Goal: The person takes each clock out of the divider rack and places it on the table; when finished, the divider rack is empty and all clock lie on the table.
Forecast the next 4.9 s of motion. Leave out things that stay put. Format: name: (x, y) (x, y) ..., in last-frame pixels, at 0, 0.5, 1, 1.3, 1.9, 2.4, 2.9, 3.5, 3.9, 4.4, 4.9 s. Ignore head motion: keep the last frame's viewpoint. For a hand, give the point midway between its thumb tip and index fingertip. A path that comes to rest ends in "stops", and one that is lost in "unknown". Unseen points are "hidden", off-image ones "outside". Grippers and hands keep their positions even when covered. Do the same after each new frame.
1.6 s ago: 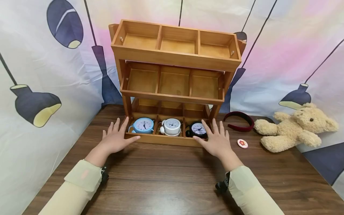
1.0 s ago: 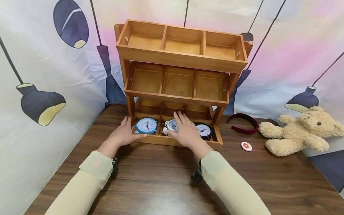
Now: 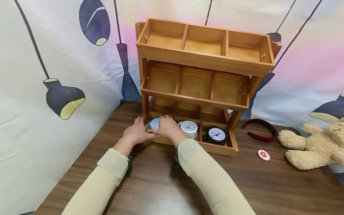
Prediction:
blue alarm clock: (155, 124) (155, 124) (157, 121) (157, 119) (163, 131) (159, 152) (152, 160) (150, 159) (149, 158) (153, 158) (153, 158)
right hand: (150, 124) (151, 125) (152, 121) (153, 117) (155, 126) (151, 148) (144, 157) (141, 156) (140, 156) (157, 134) (177, 124)

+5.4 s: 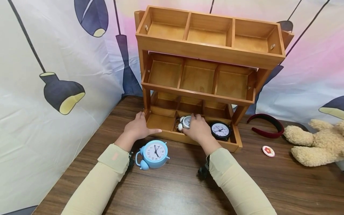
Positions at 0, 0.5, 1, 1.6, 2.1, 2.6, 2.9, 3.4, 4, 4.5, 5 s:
white alarm clock: (188, 124) (188, 124) (189, 121) (191, 121) (193, 132) (196, 145) (196, 152) (196, 157) stops
right hand: (183, 122) (185, 121) (186, 118) (187, 116) (186, 130) (190, 144) (189, 151) (188, 156) (187, 156) (189, 144) (204, 128)

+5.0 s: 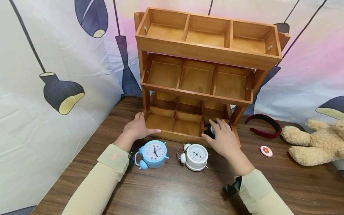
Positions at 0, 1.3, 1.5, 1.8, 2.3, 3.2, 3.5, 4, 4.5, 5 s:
black alarm clock: (213, 130) (216, 130) (215, 130) (216, 130) (218, 128) (224, 131) (229, 139) (238, 157) (243, 166) (242, 167)
right hand: (203, 128) (213, 130) (213, 130) (213, 129) (215, 125) (217, 125) (220, 133) (229, 153) (236, 164) (235, 166)

